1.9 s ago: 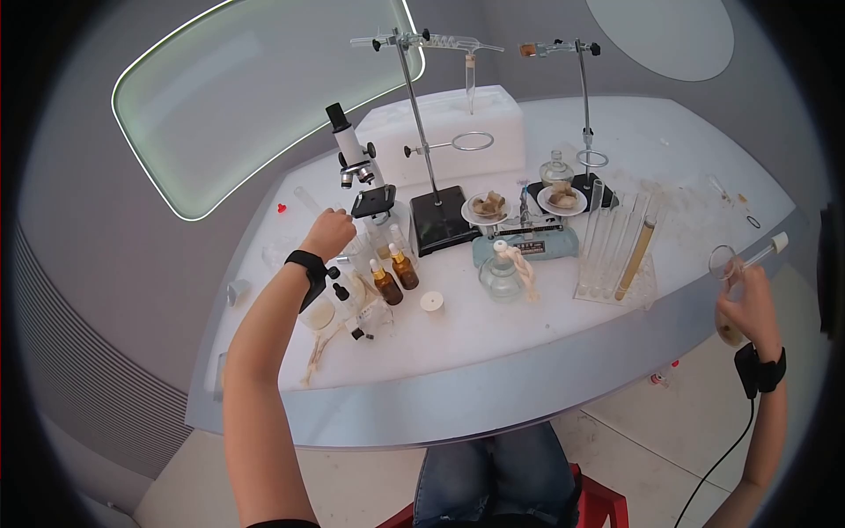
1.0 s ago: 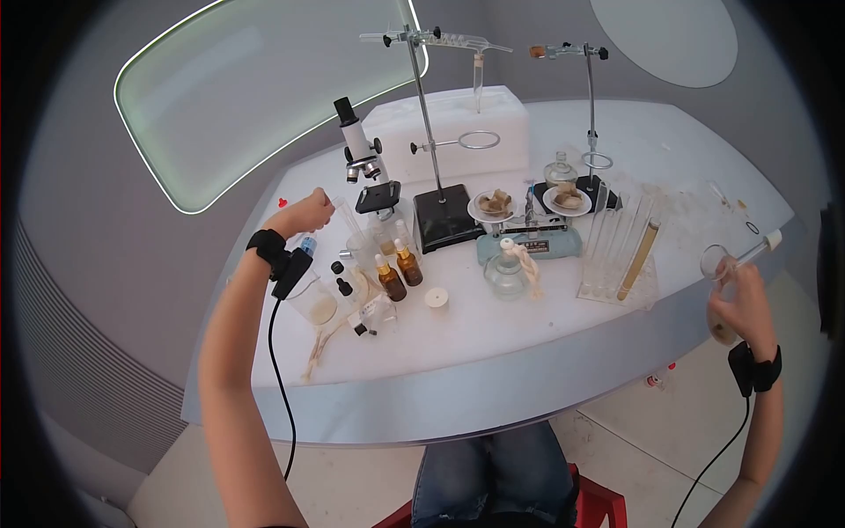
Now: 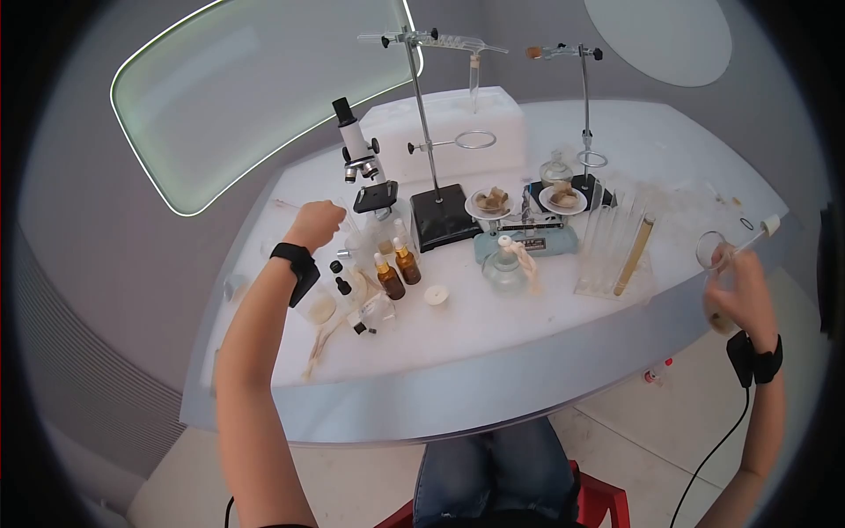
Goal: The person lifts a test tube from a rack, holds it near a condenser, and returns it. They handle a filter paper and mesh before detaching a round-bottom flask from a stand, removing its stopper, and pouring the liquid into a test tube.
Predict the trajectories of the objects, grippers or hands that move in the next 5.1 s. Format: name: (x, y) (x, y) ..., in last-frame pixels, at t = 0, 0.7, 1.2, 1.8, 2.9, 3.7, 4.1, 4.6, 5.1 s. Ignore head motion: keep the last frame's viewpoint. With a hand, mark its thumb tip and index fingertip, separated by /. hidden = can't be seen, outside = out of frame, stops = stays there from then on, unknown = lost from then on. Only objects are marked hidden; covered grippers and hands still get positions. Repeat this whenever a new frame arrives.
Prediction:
round-bottom glass flask with side arm: (718, 285) (724, 284) (723, 282) (727, 274) (722, 258) stops
clear glass test tube: (317, 216) (628, 199) (660, 243) (658, 271) (643, 296) stops
left hand: (334, 227)/(334, 220) (626, 177)/(620, 173) (662, 238)/(655, 219) (655, 265)/(651, 237) (486, 231)/(474, 216) (486, 233)/(476, 219) (482, 234)/(472, 221) (470, 232)/(463, 224) (473, 235)/(463, 225)
right hand: (720, 283)/(721, 256) (722, 283)/(727, 268) (720, 284)/(724, 270) (720, 279)/(725, 265) (714, 267)/(710, 247) (720, 265)/(713, 245) stops

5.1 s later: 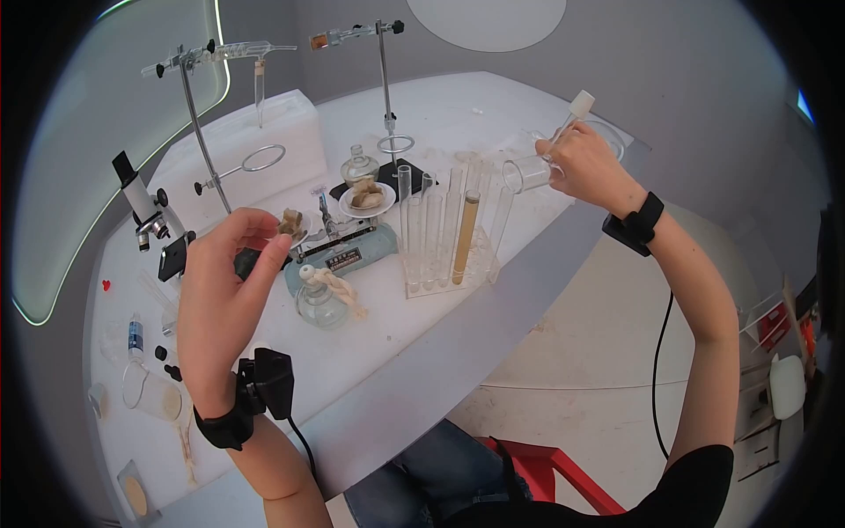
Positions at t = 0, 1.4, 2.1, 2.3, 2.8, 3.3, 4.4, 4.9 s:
left hand: (285, 236)/(270, 232) (422, 215)/(412, 200) (421, 218)/(413, 205) stops

